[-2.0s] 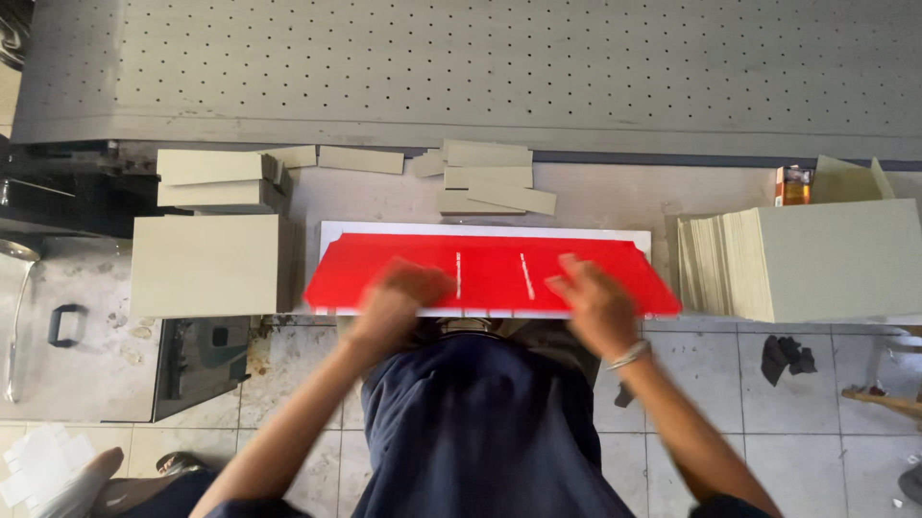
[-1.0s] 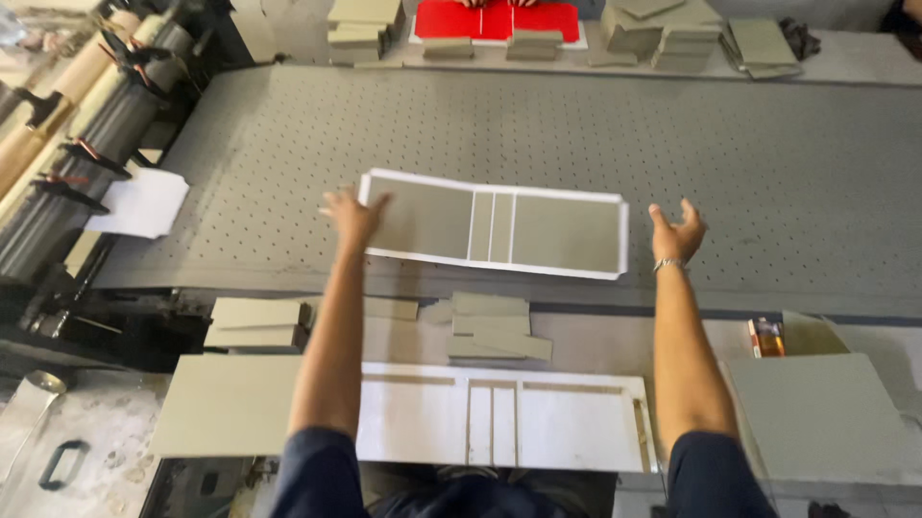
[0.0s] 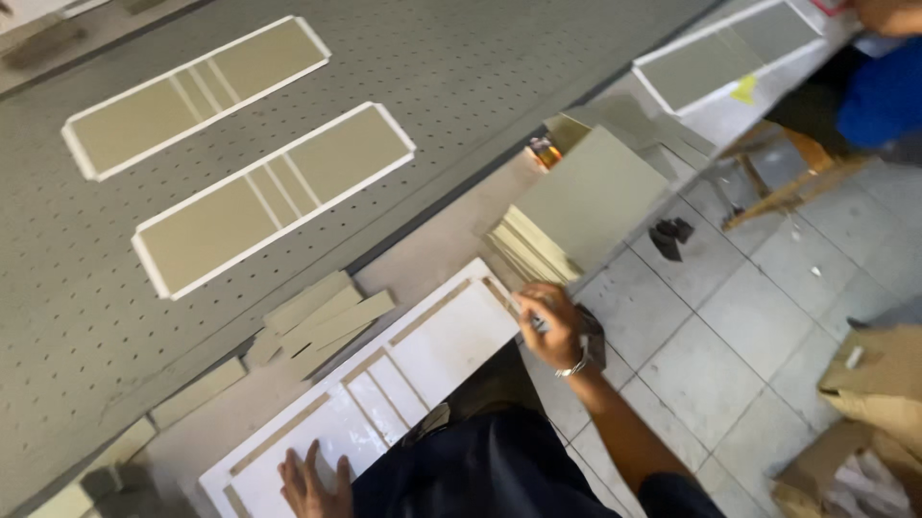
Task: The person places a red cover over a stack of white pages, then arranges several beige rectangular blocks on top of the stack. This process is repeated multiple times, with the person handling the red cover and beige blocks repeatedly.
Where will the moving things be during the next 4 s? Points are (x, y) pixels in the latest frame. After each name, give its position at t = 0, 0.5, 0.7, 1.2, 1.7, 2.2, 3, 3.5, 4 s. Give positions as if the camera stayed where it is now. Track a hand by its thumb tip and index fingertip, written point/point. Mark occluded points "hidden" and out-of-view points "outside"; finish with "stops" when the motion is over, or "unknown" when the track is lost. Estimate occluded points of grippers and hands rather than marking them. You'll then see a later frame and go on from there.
large beige cardboard panel: (591, 199) (589, 199) (597, 192) (467, 342) (457, 342) stops
large beige cardboard panel: outside outside outside outside outside outside outside (306, 476) (313, 469)
left hand: (344, 460)/(314, 447) (345, 456)/(315, 446) (348, 461)/(316, 444) (346, 458)/(316, 443) (345, 454)/(315, 444) (337, 457)/(306, 447) outside (365, 480)/(368, 452) (370, 477)/(374, 447)
right hand: (525, 304)/(515, 294) (627, 251)/(581, 230) (632, 236)/(593, 228) (477, 379)/(449, 387) (465, 382)/(439, 389) stops

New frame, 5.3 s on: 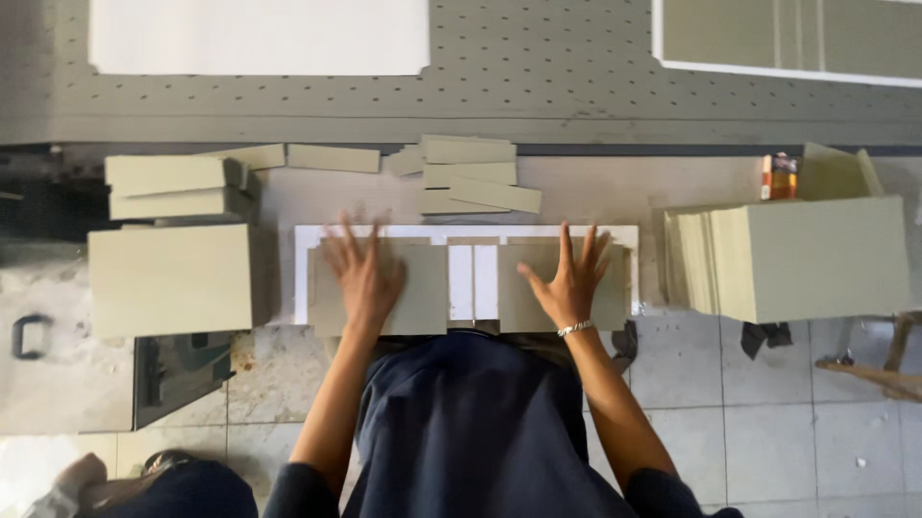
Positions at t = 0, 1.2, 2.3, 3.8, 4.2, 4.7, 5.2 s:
narrow beige cardboard strip: (496, 194) (547, 221) (490, 279) (488, 290) stops
narrow beige cardboard strip: (461, 203) (476, 203) (463, 280) (463, 291) stops
left hand: (403, 258)/(378, 216) (464, 219)/(476, 209) (466, 289)/(468, 259) (457, 270)/(444, 239) (401, 275)/(361, 246) (412, 265)/(389, 215) (471, 284)/(467, 253)
right hand: (519, 267)/(562, 221) (545, 254)/(563, 228) (485, 314)/(501, 288) (519, 270)/(568, 228) (535, 273)/(590, 232) (531, 271)/(579, 226) (484, 273)/(507, 226)

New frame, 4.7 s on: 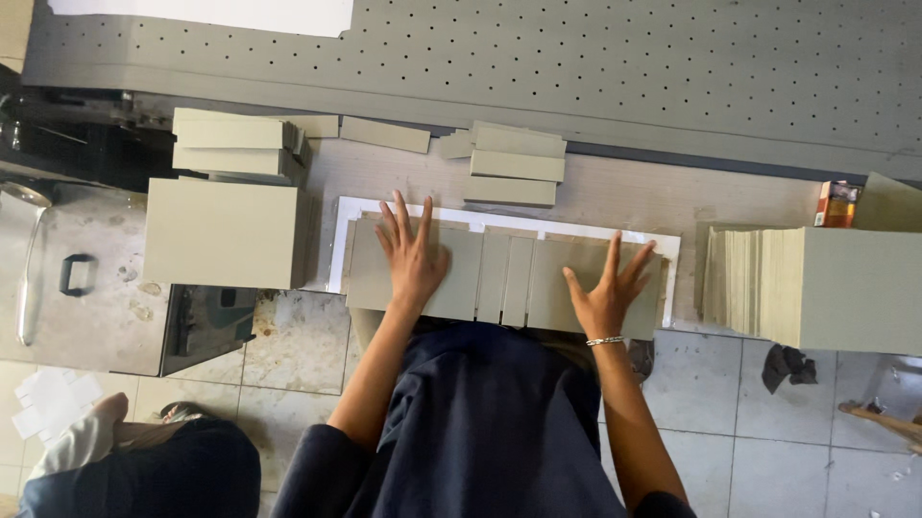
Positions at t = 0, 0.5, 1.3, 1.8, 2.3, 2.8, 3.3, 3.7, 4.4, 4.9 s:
red cover sheet with white back: (202, 14) (202, 14) (202, 14) (202, 14) outside (470, 18) (641, 196) (523, 296) (534, 300) (525, 297)
left hand: (445, 251)/(430, 199) (501, 278)/(501, 246) (458, 236)/(433, 193) (458, 237)/(428, 192) (432, 231)/(406, 199) (412, 147)/(334, 113) (382, 208)/(361, 182) (327, 263)/(338, 252) (355, 258)/(365, 233) (352, 254)/(361, 230)
right hand: (563, 272)/(618, 233) (515, 268)/(546, 224) (531, 197)/(559, 161) (450, 103)/(449, 48) (439, 56)/(414, 31) outside outside (661, 263)/(662, 242) (661, 291)/(667, 275) (661, 290)/(666, 274)

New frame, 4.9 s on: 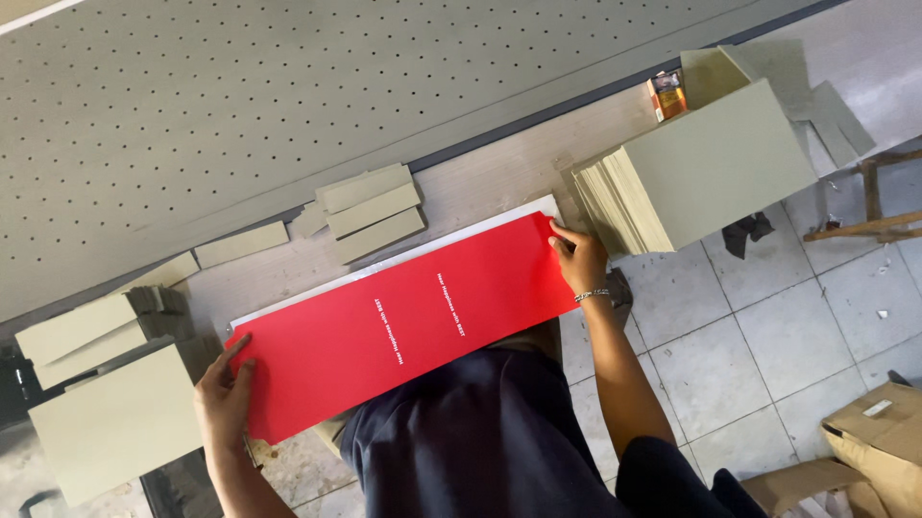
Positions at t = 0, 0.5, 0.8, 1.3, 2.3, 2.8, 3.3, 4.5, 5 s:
red cover sheet with white back: (411, 322) (418, 312) (422, 312) (420, 313) (421, 307) (419, 310) stops
left hand: (246, 364)/(246, 336) (263, 356)/(253, 331) (270, 350)/(261, 324) (262, 359)/(260, 322) (271, 352)/(256, 325) (373, 309)/(349, 292) (309, 317)/(274, 298) (296, 323)/(258, 305) (424, 369)/(435, 347)
right hand: (553, 239)/(551, 222) (552, 231)/(554, 215) (557, 231)/(560, 214) (555, 231)/(558, 215) (551, 231)/(555, 215) (553, 231)/(558, 217) (335, 343)/(322, 307) (347, 332)/(328, 297) (459, 341)/(430, 321)

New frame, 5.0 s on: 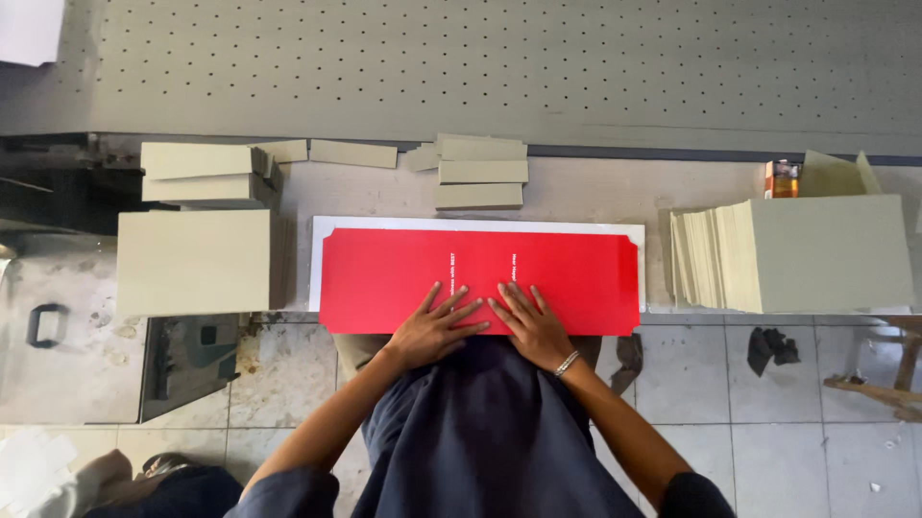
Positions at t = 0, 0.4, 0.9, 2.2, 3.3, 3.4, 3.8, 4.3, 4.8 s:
red cover sheet with white back: (480, 281) (480, 281) (477, 224) (624, 64) stops
large beige cardboard panel: (833, 255) (833, 255) (833, 255) (833, 255) (871, 277) (815, 270) (594, 298) (578, 288) (581, 283)
left hand: (465, 341)/(486, 324) (467, 328)/(486, 320) (321, 245)/(319, 230) (416, 283)/(409, 255) (421, 279)/(412, 253) (421, 280)/(412, 253) (423, 280)/(413, 253) (413, 277)/(407, 250) (259, 324)/(243, 274)
right hand: (503, 331)/(489, 300) (511, 316)/(486, 296) (656, 240)/(663, 230) (643, 292)/(642, 279) (872, 323)/(831, 292) (786, 319)/(756, 298) (576, 332)/(557, 319) (560, 321)/(540, 308) (559, 330)/(541, 304)

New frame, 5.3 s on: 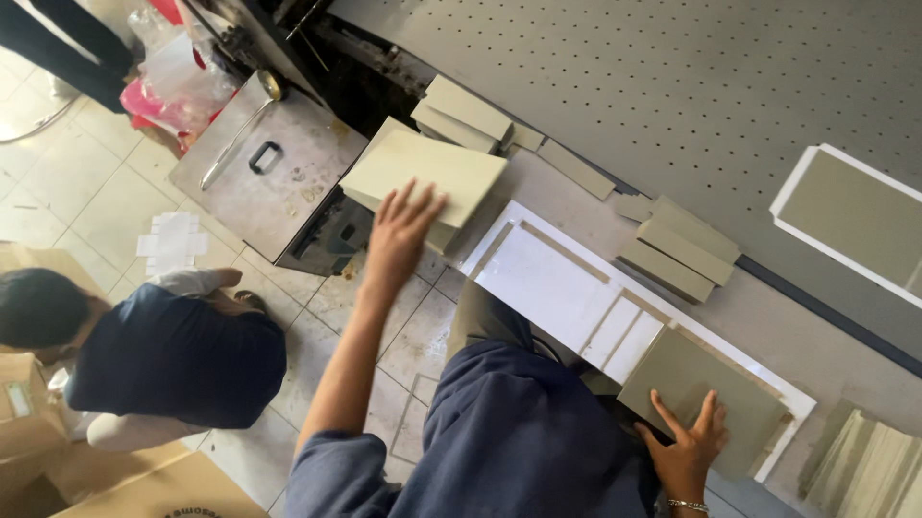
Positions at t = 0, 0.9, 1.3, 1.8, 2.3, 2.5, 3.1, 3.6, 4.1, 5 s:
large beige cardboard panel: (424, 174) (542, 286) stops
narrow beige cardboard strip: hidden (683, 249) (683, 249) (677, 247) (760, 298) (682, 351) (638, 351) stops
narrow beige cardboard strip: hidden (665, 268) (665, 268) (670, 274) (687, 252) (626, 308) (619, 333) stops
left hand: (411, 226)/(446, 199) (548, 347)/(564, 342) (575, 320)/(589, 309) (623, 265)/(643, 260) (629, 266)/(662, 247) (593, 337)/(613, 315) (603, 378)/(619, 344) (605, 372)/(618, 341) (595, 349)/(626, 321) (610, 322)/(630, 303)
right hand: (640, 426)/(654, 395) (624, 414)/(650, 383) (667, 344)/(671, 337) (697, 278)/(701, 253) (728, 324)/(770, 311) (657, 377)/(699, 356) (613, 375)/(639, 356) (611, 368)/(636, 351) (617, 363)/(651, 326) (641, 356)/(689, 334)

